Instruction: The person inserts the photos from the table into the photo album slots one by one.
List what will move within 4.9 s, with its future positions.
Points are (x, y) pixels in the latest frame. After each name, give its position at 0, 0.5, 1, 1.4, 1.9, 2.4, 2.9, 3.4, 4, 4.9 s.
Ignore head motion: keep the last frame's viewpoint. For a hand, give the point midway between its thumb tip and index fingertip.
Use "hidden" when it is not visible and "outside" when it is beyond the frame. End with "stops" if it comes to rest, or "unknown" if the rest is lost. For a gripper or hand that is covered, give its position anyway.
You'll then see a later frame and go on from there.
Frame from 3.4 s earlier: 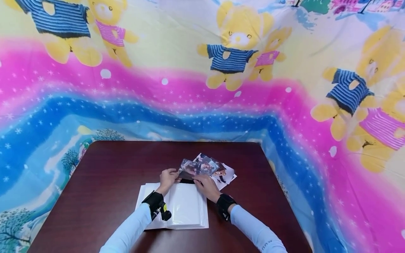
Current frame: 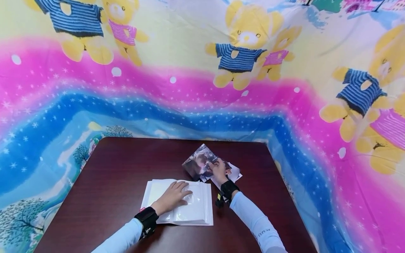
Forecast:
dark gray and pink pet photo: (200, 163) (199, 163) (195, 167) (193, 168) (192, 170) (190, 183) (189, 192) (188, 200) (180, 192) hidden
left hand: (190, 199) (190, 199) (190, 199) (189, 198) (189, 196) (190, 197) (195, 213) (195, 214) (183, 185) (154, 194)
right hand: (210, 163) (210, 163) (206, 164) (204, 160) (199, 158) (195, 169) (195, 175) (195, 180) (186, 174) (198, 195)

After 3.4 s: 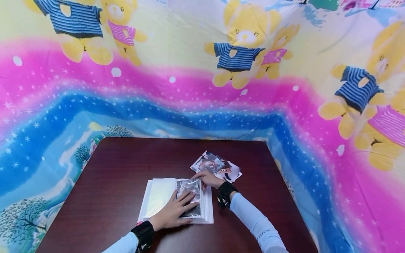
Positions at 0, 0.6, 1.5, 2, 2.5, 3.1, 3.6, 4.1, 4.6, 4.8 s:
dark gray and pink pet photo: (189, 198) (181, 191) hidden hidden hidden hidden hidden hidden hidden hidden
gray and brown hamster photo: (210, 164) (210, 164) (210, 164) (210, 164) (209, 164) (208, 164) (206, 167) (196, 182) (191, 174) (195, 167)
left hand: (196, 213) (183, 183) (155, 193) (181, 198) (189, 203) (189, 203) (186, 186) (185, 183) (181, 179) (183, 185)
right hand: (195, 179) (186, 172) (198, 193) (213, 170) (216, 166) (218, 159) (216, 156) (204, 165) (201, 174) (204, 167)

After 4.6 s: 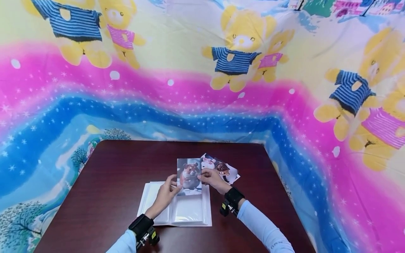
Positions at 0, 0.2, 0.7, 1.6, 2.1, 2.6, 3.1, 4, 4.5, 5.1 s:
gray and brown hamster photo: (189, 176) (193, 169) (193, 163) (188, 166) (192, 167) (190, 169) (189, 170) (187, 179) (186, 187) (186, 193)
left hand: (180, 182) (181, 188) (187, 200) (186, 199) (186, 199) (186, 198) (187, 198) (193, 214) stops
right hand: (199, 177) (202, 170) (202, 165) (198, 171) (203, 172) (200, 171) (196, 166) (193, 167) (192, 173) (192, 181)

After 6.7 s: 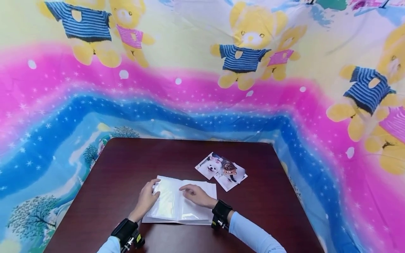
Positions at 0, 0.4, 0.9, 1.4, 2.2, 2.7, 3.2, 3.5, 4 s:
white puppy with pink bows photo: (211, 166) (211, 166) (211, 166) (209, 166) (207, 163) (203, 174) (197, 191) (196, 190) (199, 173)
left hand: (159, 187) (164, 193) (180, 196) (187, 204) (190, 210) (182, 187) (184, 190) (184, 189) (183, 181)
right hand: (181, 193) (199, 191) (217, 173) (220, 165) (220, 160) (215, 164) (205, 176) (205, 175) (206, 178)

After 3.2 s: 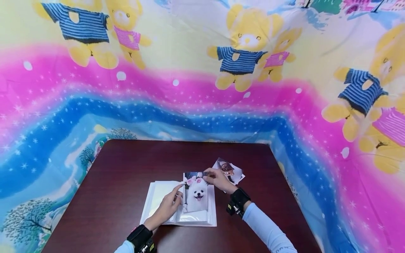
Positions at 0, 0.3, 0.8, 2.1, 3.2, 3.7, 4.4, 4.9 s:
white puppy with pink bows photo: (196, 192) (194, 191) (197, 174) (197, 168) (193, 170) (193, 180) (192, 191) (192, 199)
left hand: (182, 191) (183, 191) (181, 182) (192, 199) (197, 212) (197, 217) stops
right hand: (203, 177) (203, 177) (204, 180) (204, 173) (199, 158) (200, 167) (198, 176) (199, 183)

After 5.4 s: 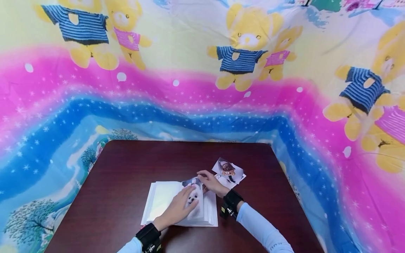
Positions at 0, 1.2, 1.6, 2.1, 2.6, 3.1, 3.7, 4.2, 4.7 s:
cat in orange hat photo: (228, 170) (228, 170) (228, 170) (228, 170) (229, 167) (227, 163) (205, 185) (197, 182) (204, 161)
left hand: (196, 195) (165, 197) (186, 200) (199, 208) (197, 213) (197, 208) (192, 194) (188, 189) (193, 199)
right hand: (197, 177) (201, 193) (229, 174) (239, 179) (239, 176) (239, 165) (216, 176) (206, 183) (210, 169)

